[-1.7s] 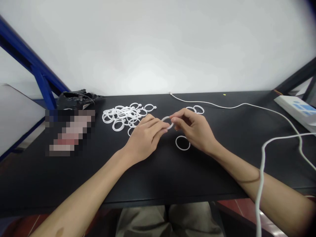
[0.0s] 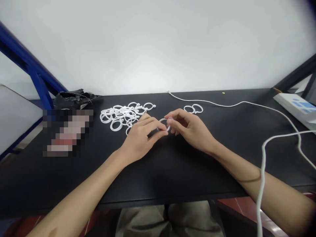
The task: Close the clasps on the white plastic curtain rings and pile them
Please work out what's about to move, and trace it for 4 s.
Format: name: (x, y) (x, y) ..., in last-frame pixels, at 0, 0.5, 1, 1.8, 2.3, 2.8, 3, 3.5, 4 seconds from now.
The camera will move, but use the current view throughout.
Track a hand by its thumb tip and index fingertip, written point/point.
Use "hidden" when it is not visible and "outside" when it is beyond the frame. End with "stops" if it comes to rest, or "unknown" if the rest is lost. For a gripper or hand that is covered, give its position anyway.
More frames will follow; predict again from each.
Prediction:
white plastic curtain ring: (189, 109) (189, 109) (189, 109) (187, 110) (164, 128) (164, 129) (162, 126) hidden hidden
white plastic curtain ring: (197, 108) (197, 108) (197, 108) (197, 108) (197, 108) (197, 108) (197, 108) (184, 112) (163, 124)
left hand: (167, 131)/(166, 132) (165, 130)/(166, 131) (168, 131)/(168, 133) (145, 116)/(149, 111) (171, 135)/(167, 120) (171, 137)/(168, 122) (167, 131)/(166, 118) (134, 114)/(131, 101) (161, 126)/(163, 125)
right hand: (168, 120)/(166, 120) (169, 120)/(172, 126) (170, 120)/(171, 125) (190, 107)/(188, 106) (168, 122)/(167, 121) (167, 125)/(170, 128) (166, 124)/(166, 120) (183, 114)/(184, 115) (168, 122)/(165, 124)

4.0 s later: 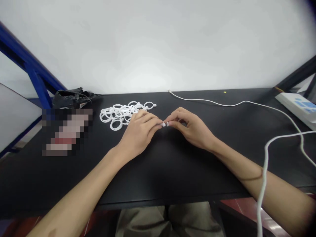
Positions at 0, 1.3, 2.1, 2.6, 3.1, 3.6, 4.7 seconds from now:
pile of white curtain rings: (123, 115) (123, 115) (130, 113) (136, 115) (138, 117) (141, 115) (131, 118)
left hand: (162, 125)/(163, 125) (137, 111)/(133, 97) (147, 118)/(138, 101) (145, 114)/(147, 110) (135, 110)/(127, 102) (138, 104)/(135, 101) (135, 108)/(134, 100)
right hand: (169, 122)/(166, 123) (168, 120)/(167, 113) (166, 125)/(165, 121) (166, 127)/(166, 125) stops

